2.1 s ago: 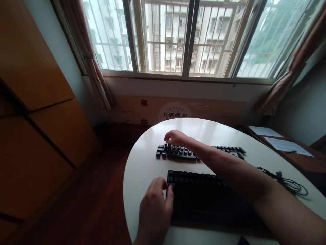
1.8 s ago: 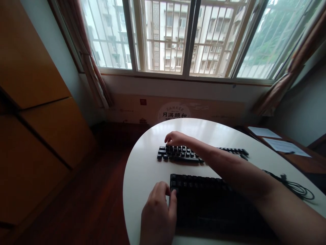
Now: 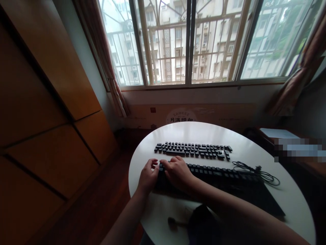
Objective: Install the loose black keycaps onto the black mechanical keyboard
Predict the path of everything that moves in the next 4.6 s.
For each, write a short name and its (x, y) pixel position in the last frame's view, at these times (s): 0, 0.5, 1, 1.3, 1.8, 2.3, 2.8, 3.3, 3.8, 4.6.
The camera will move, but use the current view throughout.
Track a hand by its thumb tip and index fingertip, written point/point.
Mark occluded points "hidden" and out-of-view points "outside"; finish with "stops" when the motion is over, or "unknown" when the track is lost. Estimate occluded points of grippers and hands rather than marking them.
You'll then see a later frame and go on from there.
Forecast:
left hand: (158, 165)/(157, 161) (163, 167)/(160, 163) (163, 168)/(161, 164) (160, 166)/(161, 163) (158, 167)/(160, 164) (162, 169)/(161, 165) (161, 168)/(161, 165) (162, 168)/(161, 165) (156, 164)/(159, 164) (152, 162)/(158, 164)
right hand: (167, 170)/(162, 164) (168, 170)/(160, 155) (168, 171)/(159, 155) (170, 168)/(163, 154) (169, 170)/(163, 164) (167, 169)/(159, 158) (168, 169)/(160, 155) (168, 170)/(159, 155) (168, 169)/(165, 168) (168, 171)/(166, 176)

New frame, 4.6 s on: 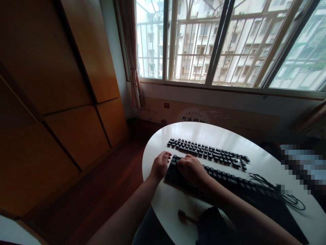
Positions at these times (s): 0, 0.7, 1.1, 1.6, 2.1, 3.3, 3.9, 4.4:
left hand: (167, 153)/(171, 156) (168, 155)/(172, 158) (168, 155)/(172, 158) (168, 155)/(172, 158) (169, 155)/(172, 158) (170, 156)/(172, 158) (175, 159)/(174, 158) (175, 163)/(174, 157)
right hand: (181, 165)/(178, 169) (181, 166)/(179, 170) (181, 167)/(178, 168) (181, 167)/(176, 164) (181, 167)/(176, 165) (179, 167)/(174, 168) (187, 162)/(181, 152) (207, 170)/(199, 164)

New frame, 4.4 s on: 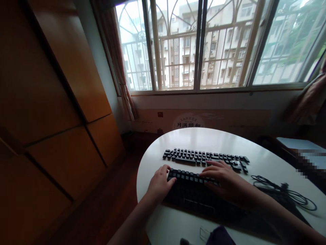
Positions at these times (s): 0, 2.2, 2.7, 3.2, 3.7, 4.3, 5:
small black keycap: (175, 150) (172, 145) (169, 144) (165, 142) (162, 143) hidden hidden
left hand: (172, 178)/(171, 171) (169, 144)/(171, 143) (172, 144)/(171, 146) (168, 143)/(166, 144) (163, 145)/(163, 144) (180, 167)/(180, 167) (176, 169)/(178, 173)

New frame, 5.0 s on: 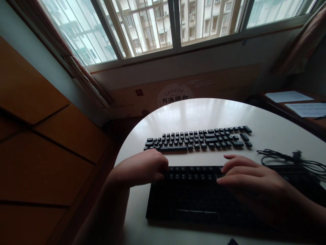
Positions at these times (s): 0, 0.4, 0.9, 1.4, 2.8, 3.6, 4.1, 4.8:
left hand: (159, 176)/(162, 180) (160, 182)/(161, 190) (160, 184)/(160, 192) (163, 178)/(164, 187) (165, 182)/(167, 184) (163, 178)/(163, 184) (166, 177)/(165, 184) (164, 182)/(163, 179)
right hand: (232, 186)/(220, 187) (234, 187)/(222, 190) (234, 189)/(222, 193) (234, 191)/(221, 194) (234, 194)/(223, 197) (234, 194)/(223, 199) (230, 190)/(218, 192) (234, 194)/(222, 198)

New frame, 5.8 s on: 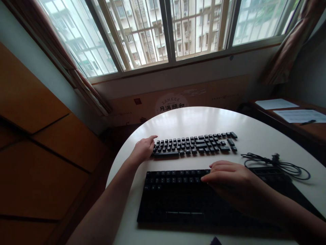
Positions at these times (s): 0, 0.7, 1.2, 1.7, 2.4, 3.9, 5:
left hand: (154, 141)/(157, 138) (153, 143)/(156, 142) (155, 141)/(156, 142) (161, 143)/(164, 139) (198, 190)/(201, 186) (161, 188)/(162, 190) (162, 188)/(162, 189)
right hand: (213, 183)/(203, 184) (213, 184)/(203, 187) (212, 185)/(203, 188) (212, 183)/(200, 184) (210, 189)/(202, 196) (210, 191)/(198, 195) (210, 192)/(198, 196)

